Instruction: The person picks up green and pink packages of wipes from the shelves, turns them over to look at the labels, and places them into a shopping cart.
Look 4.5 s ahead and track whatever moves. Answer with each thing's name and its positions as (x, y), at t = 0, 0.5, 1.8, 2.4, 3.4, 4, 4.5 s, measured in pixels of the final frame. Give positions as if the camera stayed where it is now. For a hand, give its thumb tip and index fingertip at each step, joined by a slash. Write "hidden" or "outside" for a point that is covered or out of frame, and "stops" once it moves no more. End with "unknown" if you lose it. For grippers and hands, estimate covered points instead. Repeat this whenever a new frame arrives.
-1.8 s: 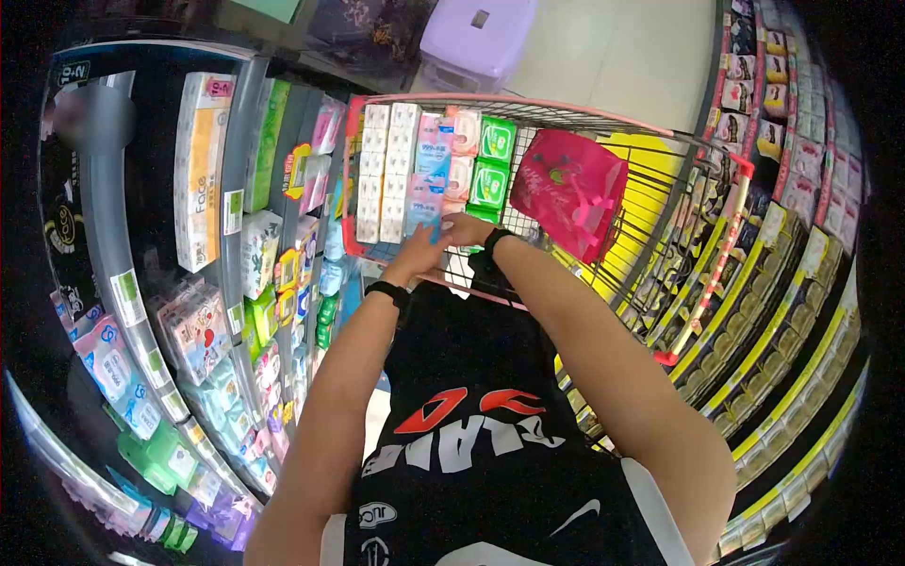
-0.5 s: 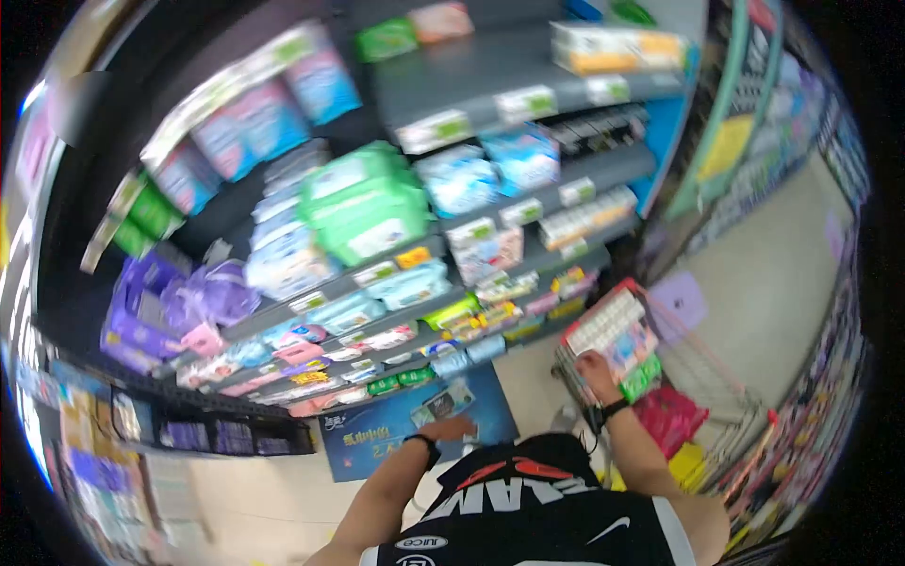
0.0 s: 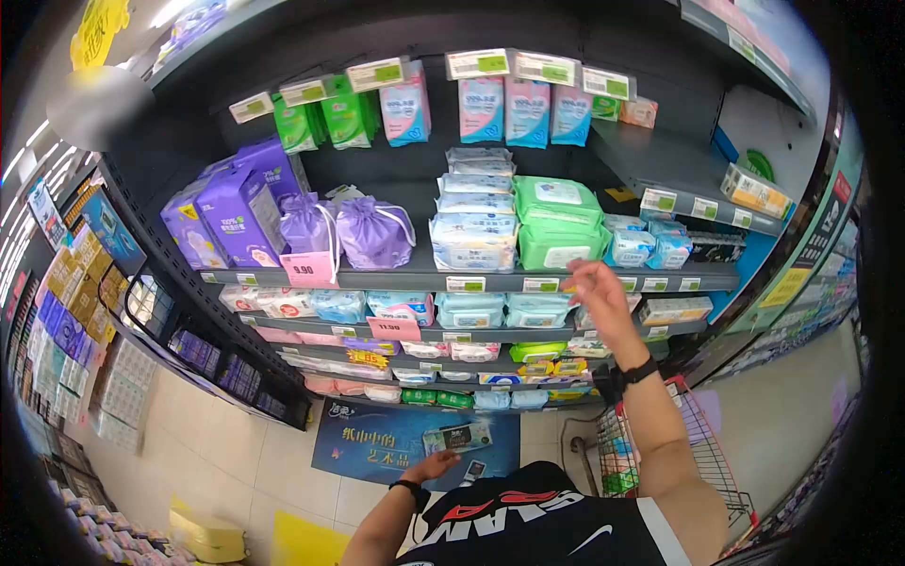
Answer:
pink and blue wipes pack: (481, 108) (481, 108) (466, 105) (436, 151) (595, 390) (689, 461) (725, 434)
left hand: (460, 458)/(456, 456) (443, 499)/(443, 499) (425, 369)/(427, 366) (402, 366)/(405, 360) (569, 405)/(570, 386) (643, 479)/(649, 461) (681, 462)/(684, 449)
right hand: (578, 287)/(577, 277) (551, 180)/(539, 173) (472, 139)/(471, 141) (460, 190)/(456, 186) (570, 436)/(573, 422) (637, 479)/(626, 474) (680, 470)/(672, 468)

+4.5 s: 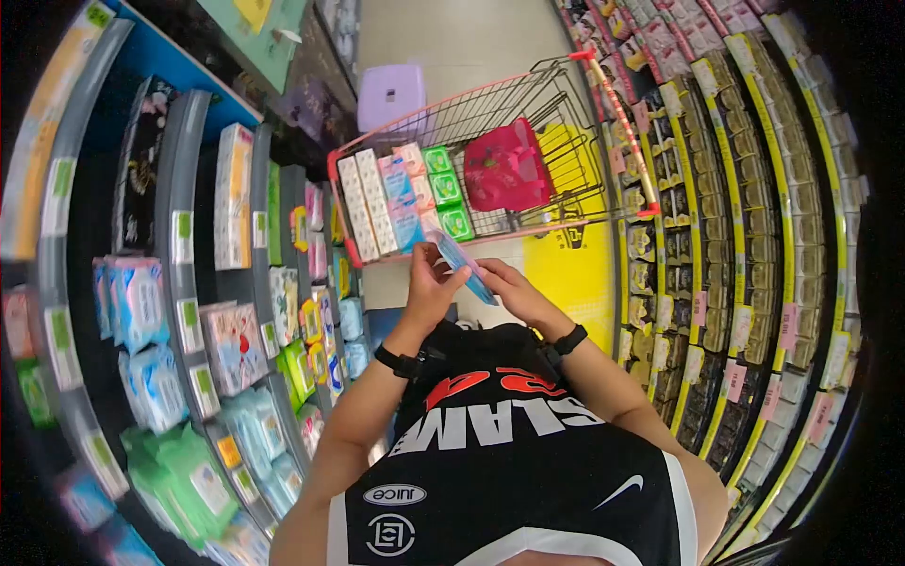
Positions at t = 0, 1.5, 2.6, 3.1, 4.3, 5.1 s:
pink and blue wipes pack: (461, 265) (394, 179) stops
left hand: (470, 269)/(446, 249) (412, 193)/(404, 196) (424, 454)/(426, 449) (482, 480)/(484, 476) (407, 523)/(409, 519) (421, 519)/(423, 515)
right hand: (482, 270)/(471, 264) (493, 185)/(489, 190) (370, 432)/(370, 433) outside outside outside

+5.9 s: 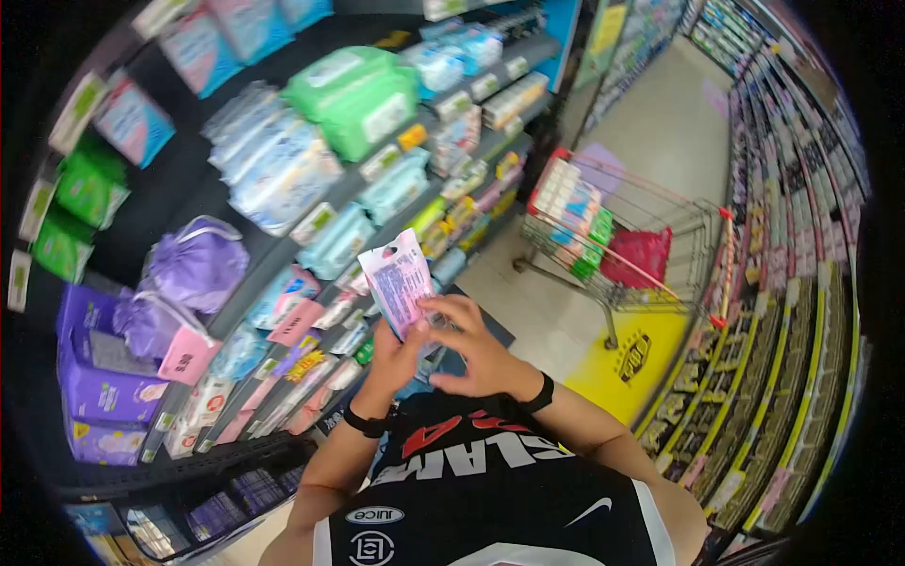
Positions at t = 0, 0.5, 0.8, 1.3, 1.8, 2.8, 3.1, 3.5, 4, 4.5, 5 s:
pink and blue wipes pack: (400, 284) (585, 264) (602, 235) (631, 174) (613, 150) (593, 213) (571, 223) stops
left hand: (422, 320)/(425, 299) (572, 272)/(566, 251) (597, 265)/(597, 253) (614, 183)/(614, 185) (603, 166)/(600, 157) (623, 202)/(618, 198) (623, 210)/(616, 206) (598, 226)/(588, 217) (532, 286)/(521, 275) (444, 370)/(434, 364) (328, 369)/(296, 358)
right hand: (436, 371)/(426, 332) (594, 292)/(590, 287) (596, 273)/(604, 254) (629, 203)/(631, 198) (615, 168)/(617, 166) (593, 221)/(592, 225) (578, 238)/(575, 238) (596, 247)/(593, 254) (530, 203)/(528, 203) (386, 313)/(379, 310) (378, 332)/(372, 329)

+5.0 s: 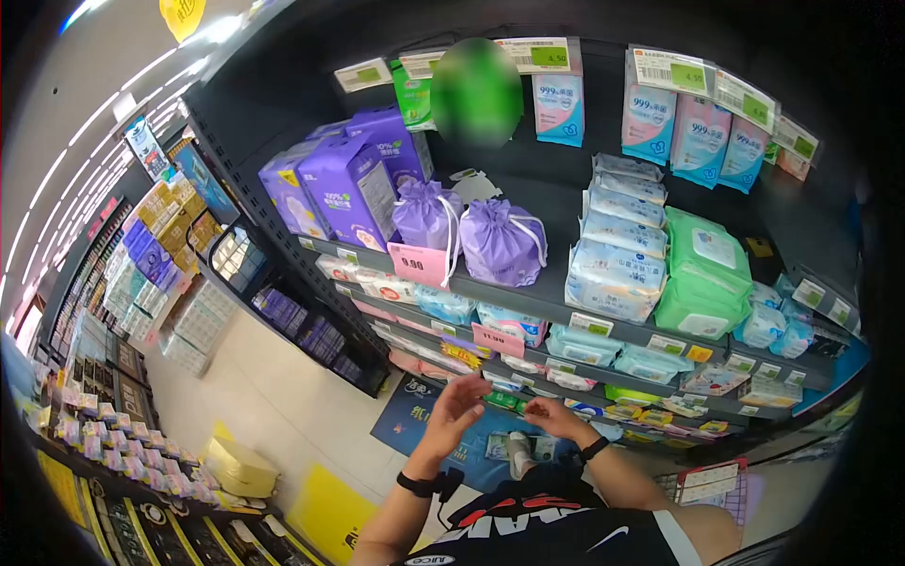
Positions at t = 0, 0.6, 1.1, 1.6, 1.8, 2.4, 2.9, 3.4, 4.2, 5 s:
green wipes pack: (474, 96) (474, 96) (469, 110) (447, 158) (457, 237) (550, 393) (635, 480) outside outside (700, 530)
left hand: (483, 409)/(478, 377) (458, 158)/(471, 152) (464, 121)/(483, 127) (418, 178)/(440, 167) (434, 257)/(443, 236) (514, 389)/(538, 379) (601, 504)/(632, 470) outside outside/(717, 555) (703, 531)/(699, 528)
right hand: (525, 420)/(525, 412) (530, 330)/(512, 324) (521, 309)/(514, 311) (472, 321)/(470, 324) (463, 335)/(461, 339) (567, 406)/(554, 377) (631, 490)/(636, 477) outside outside (711, 558)/(709, 559)

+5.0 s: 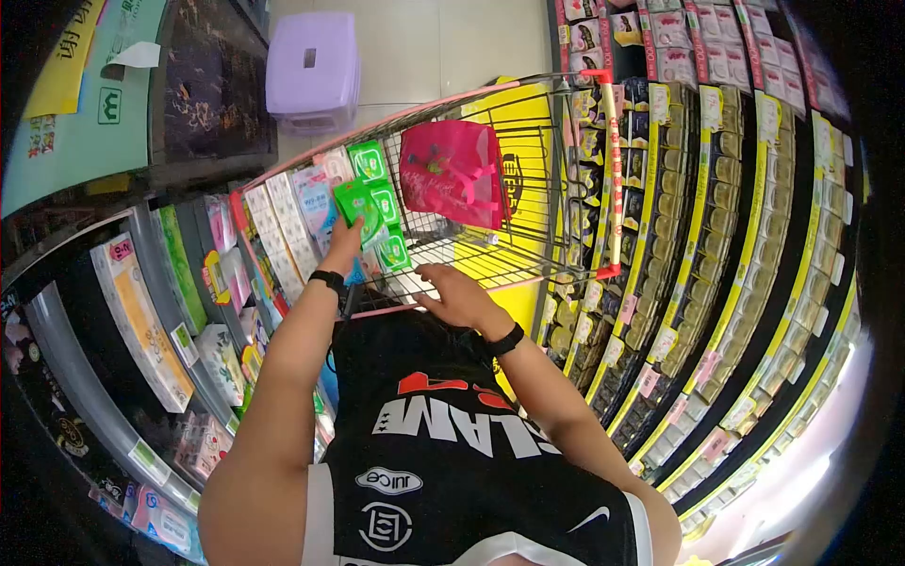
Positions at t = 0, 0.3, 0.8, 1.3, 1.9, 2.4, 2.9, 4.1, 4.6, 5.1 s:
green wipes pack: (359, 209) (365, 214) (365, 242) stops
left hand: (361, 219)/(356, 212) (369, 226)/(356, 216) (382, 279)/(367, 276) (429, 325)/(418, 317) (406, 455)/(394, 449) (407, 499)/(401, 493) (400, 515)/(392, 509) outside outside outside
right hand: (419, 296)/(420, 271) (423, 304)/(421, 277) (485, 317)/(477, 296) (488, 341)/(477, 322) (421, 438)/(409, 428) (400, 508)/(390, 503) (391, 528)/(388, 526) (355, 543)/(353, 539) (386, 528)/(381, 522) (397, 560)/(382, 557)

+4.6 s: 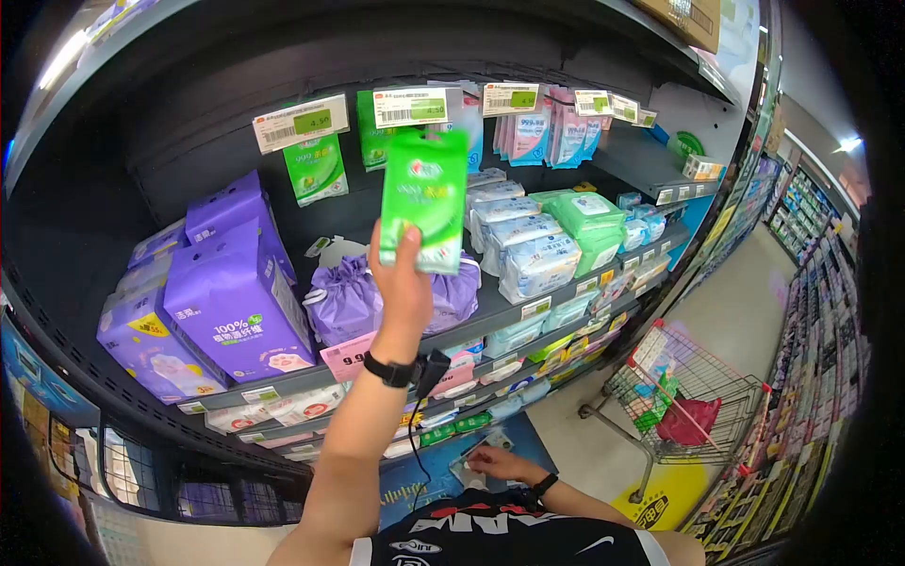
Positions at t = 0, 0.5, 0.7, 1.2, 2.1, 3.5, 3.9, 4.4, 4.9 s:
green wipes pack: (664, 386) (664, 386) (664, 386) (664, 386) (664, 386) (664, 381) (641, 397) (643, 395) (640, 406)
green wipes pack: (423, 200) (546, 360) (595, 417) (685, 435) (727, 408) (725, 339) (726, 366) (734, 368) (706, 385)
left hand: (410, 230)/(405, 208) (523, 383)/(525, 371) (566, 439)/(584, 430) (668, 442)/(670, 422) (703, 408)/(700, 412) (692, 374)/(687, 375) (665, 389)/(656, 380) (666, 382)/(663, 379) (662, 390)/(658, 386)
right hand: (470, 467)/(469, 463) (525, 446)/(522, 423) (603, 426)/(576, 405) (698, 439)/(673, 422) (733, 417)/(723, 402) (725, 347)/(718, 345) (724, 376)/(720, 375) (726, 374)/(724, 373) (703, 387)/(695, 390)

